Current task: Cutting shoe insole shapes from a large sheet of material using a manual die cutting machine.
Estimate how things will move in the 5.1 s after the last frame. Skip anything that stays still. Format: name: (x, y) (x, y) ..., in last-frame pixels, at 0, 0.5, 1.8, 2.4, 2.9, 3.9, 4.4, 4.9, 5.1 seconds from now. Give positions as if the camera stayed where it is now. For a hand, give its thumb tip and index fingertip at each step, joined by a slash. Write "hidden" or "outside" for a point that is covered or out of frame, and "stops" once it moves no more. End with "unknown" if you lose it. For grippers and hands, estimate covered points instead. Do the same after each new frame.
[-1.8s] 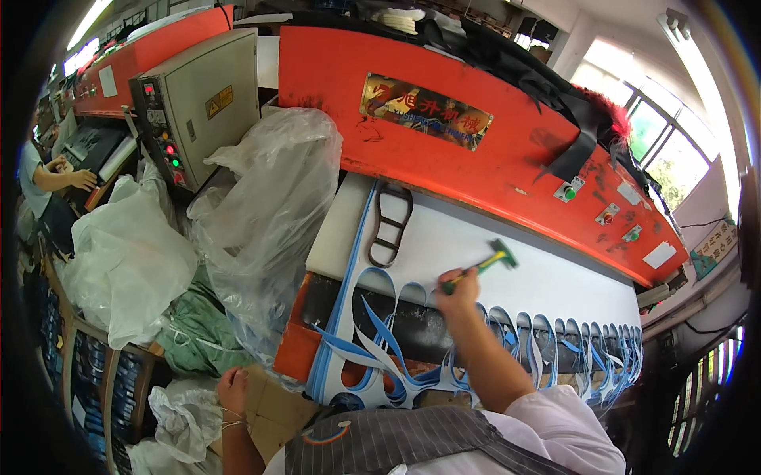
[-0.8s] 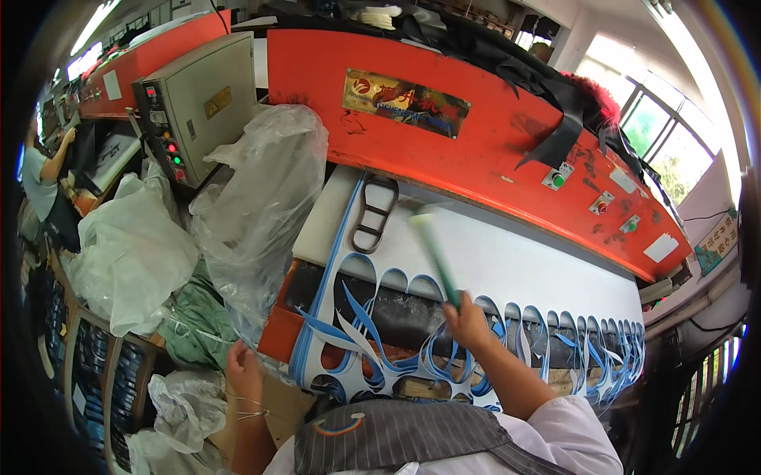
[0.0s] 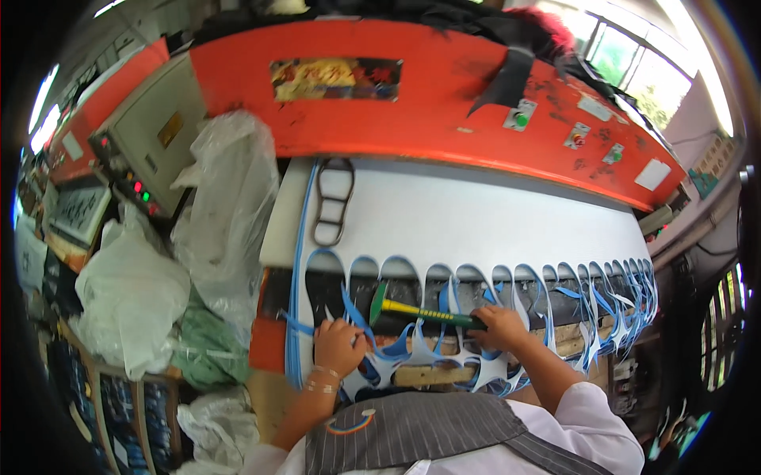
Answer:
metal insole cutting die: (333, 202) (328, 207) (390, 193) (365, 207) (367, 204) hidden hidden (389, 174) (383, 190)
white and blue foam sheet stack: (464, 226) (445, 196) (445, 196) (445, 196) (436, 203) (506, 212) (467, 207) (451, 197) (481, 201)
cream cutting board: (285, 216) (285, 216) (285, 216) (285, 216) (286, 211) (312, 187) (312, 187) (305, 191) (285, 220)
left hand: (360, 339)/(359, 335) (339, 264)/(324, 251) (348, 222)/(346, 206) (340, 240)/(347, 224) (338, 230)/(345, 217) (532, 157)/(520, 161) (458, 264)/(439, 269) (464, 280)/(451, 288) (445, 273)/(437, 276)
right hand: (470, 335)/(475, 317) (382, 241)/(375, 221) (384, 166)/(391, 162) (377, 273)/(387, 234) (374, 256)/(384, 228) (625, 153)/(630, 171) (626, 148)/(635, 163) (461, 142)/(455, 133) (407, 222)/(402, 212)

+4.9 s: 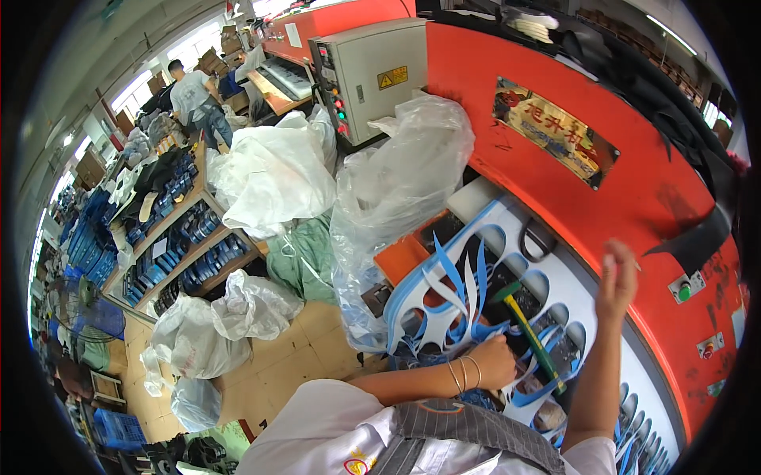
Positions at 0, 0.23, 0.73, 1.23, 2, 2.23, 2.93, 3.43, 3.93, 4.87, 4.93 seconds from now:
metal insole cutting die: (537, 240) (525, 249) (496, 261) (493, 235) (518, 251) (577, 233) (534, 268) (538, 272) (519, 290) (534, 278) (535, 277)
white and blue foam sheet stack: (571, 303) (586, 327) (562, 323) (562, 323) (562, 323) (562, 323) (562, 323) (570, 333) (581, 382) (567, 367) (564, 362)
cream cutting board: (471, 199) (438, 207) (438, 207) (438, 207) (438, 207) (438, 207) (438, 207) (461, 199) (426, 197) stops
left hand: (513, 372)/(500, 368) (506, 352)/(500, 349) (473, 312)/(476, 306) (477, 292)/(479, 287) (481, 291)/(491, 247) (495, 295)/(498, 275) (527, 239)/(537, 235) (532, 236)/(537, 230) (582, 365)/(584, 362) (480, 402)/(465, 392) (478, 402)/(465, 392)
right hand: (608, 262)/(610, 250) (522, 290)/(525, 279) (480, 317)/(482, 314) (482, 294)/(485, 291) (523, 234)/(523, 226) (588, 232)/(595, 235) (488, 318)/(525, 294) (501, 307)/(531, 290) (674, 417)/(681, 416) unknown

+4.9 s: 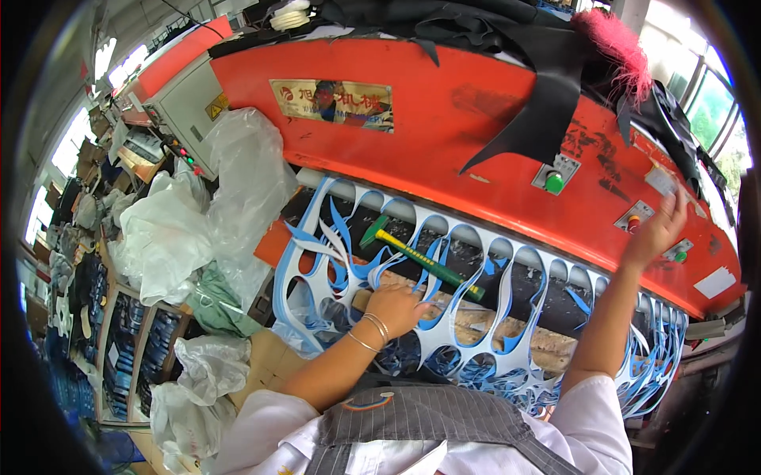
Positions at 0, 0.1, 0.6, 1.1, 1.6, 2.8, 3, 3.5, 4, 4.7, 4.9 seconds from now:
metal insole cutting die: (413, 183) (414, 182) (418, 174) (412, 166) (417, 176) (460, 206) (447, 198) (449, 201) (443, 211) stops
white and blue foam sheet stack: (487, 240) (482, 237) (511, 247) (511, 247) (511, 247) (511, 247) (511, 247) (524, 250) (526, 258) (518, 265) (521, 263)
cream cutting board: (308, 178) (308, 178) (308, 178) (308, 178) (308, 178) (308, 178) (308, 178) (331, 167) (316, 188) stops
left hand: (425, 305)/(410, 304) (424, 305)/(410, 304) (402, 269)/(401, 268) (390, 211)/(384, 205) (403, 227)/(395, 214) (435, 187)/(443, 178) (420, 217)/(428, 204) (419, 217)/(429, 204) (504, 222)/(505, 217) (461, 309)/(446, 316) (454, 327)/(437, 331)
right hand: (668, 195)/(673, 185) (619, 171)/(624, 156) (406, 205)/(412, 190) (397, 216)/(400, 210) (414, 226)/(411, 219) (463, 183)/(480, 179) (440, 249)/(458, 213) (436, 249)/(456, 226) (642, 237)/(652, 234) (550, 348)/(558, 330) (487, 380)/(499, 357)

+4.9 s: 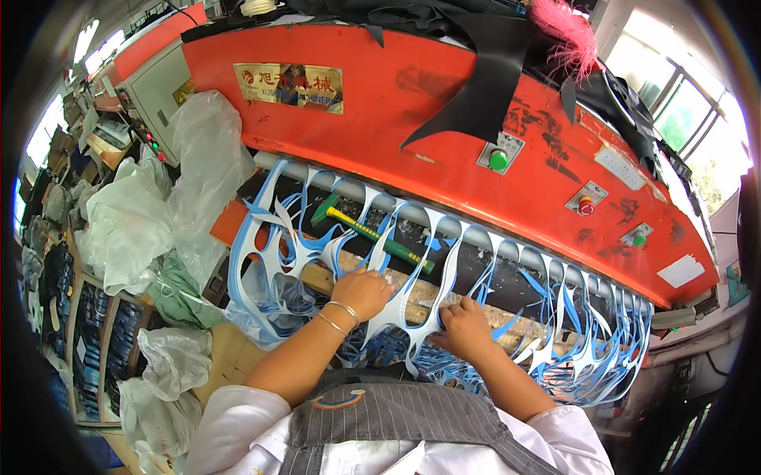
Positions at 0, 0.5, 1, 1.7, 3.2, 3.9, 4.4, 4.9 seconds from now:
metal insole cutting die: (385, 179) (385, 179) (393, 168) (442, 126) (409, 197) (409, 197) (409, 197) (421, 137)
white and blue foam sheet stack: (464, 229) (454, 212) (458, 223) (458, 223) (458, 223) (469, 229) (472, 215) (508, 198)
cream cutting board: (265, 160) (271, 145) (282, 143) (282, 143) (282, 143) (282, 143) (272, 134) (313, 103)
left hand: (393, 289)/(378, 293) (384, 272)/(374, 275) (394, 210)/(378, 202) (402, 197)/(396, 181) (431, 168)/(432, 167) (418, 256)/(400, 261) (409, 278)/(398, 283) (406, 183)/(397, 176)
right hand: (431, 344)/(442, 321) (466, 290)/(468, 265) (400, 184)/(376, 157) (453, 117)/(458, 119) (585, 195)/(606, 190) (488, 307)/(494, 289) (455, 319)/(476, 309) (413, 181)/(416, 178)

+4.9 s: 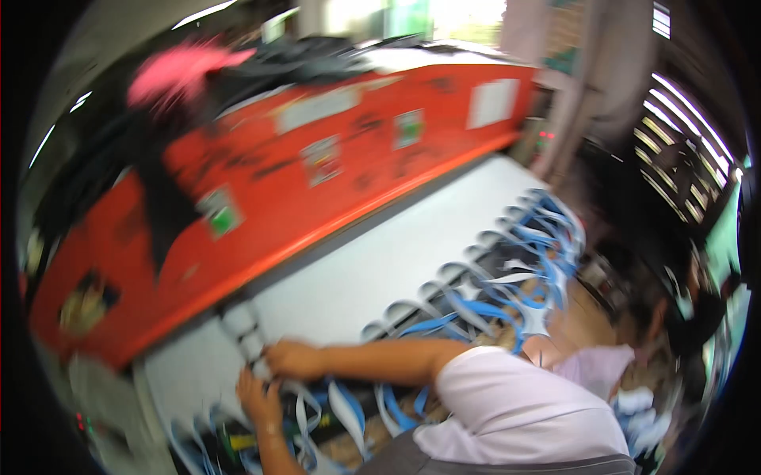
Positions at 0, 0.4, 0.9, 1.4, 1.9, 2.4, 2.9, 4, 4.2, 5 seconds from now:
metal insole cutting die: (245, 332) (240, 305) (251, 315) (294, 319) (274, 336) (282, 333) (297, 341) (297, 341) (273, 328) (293, 318)
white and blue foam sheet stack: (363, 273) (363, 273) (363, 273) (363, 273) (363, 273) (324, 311) (334, 321) (339, 298) (342, 313) (342, 313)
cream cutting board: (145, 398) (145, 398) (145, 398) (145, 398) (145, 398) (160, 400) (160, 407) (147, 404) (162, 387) (162, 387)
left hand: (278, 383)/(266, 384) (274, 358)/(263, 353) (276, 362)/(249, 346) (270, 329)/(263, 312) (275, 345)/(267, 328) (281, 353)/(280, 338) (279, 263)/(276, 275) (348, 423)/(346, 437) (320, 350)/(314, 351) (325, 360)/(301, 346)
right hand: (280, 380)/(279, 374) (271, 349)/(266, 346) (242, 325)/(236, 320) (286, 303)/(295, 290) (319, 375)/(307, 333) (322, 364)/(310, 336) (468, 127)/(485, 115) (423, 415)/(434, 392) (338, 340)/(331, 321) (283, 300)/(274, 292)

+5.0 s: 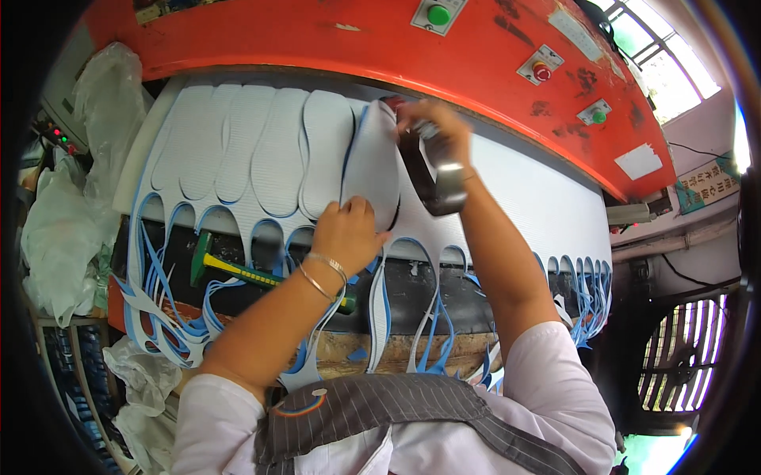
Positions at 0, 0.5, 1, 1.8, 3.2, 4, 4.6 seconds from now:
metal insole cutting die: (428, 160) (422, 175) (416, 171) (428, 184) hidden (437, 174) (435, 173)
white and blue foam sheet stack: (404, 202) (404, 202) (399, 199) (448, 192) (464, 225) (461, 184) (461, 184)
cream cutting board: (140, 148) (140, 148) (147, 153) (137, 157) (160, 150) stops
left hand: (392, 234)/(372, 198) (388, 150)/(390, 130) (386, 147)/(387, 129) (379, 149)/(372, 143) (471, 355)/(450, 342) (425, 232)/(415, 223) (433, 234)/(410, 206)
right hand: (407, 132)/(405, 117) (440, 149)/(443, 141) (405, 248)/(431, 198) (403, 240)/(424, 195) (478, 367)/(486, 344) (433, 230)/(436, 224) (423, 173)/(416, 170)

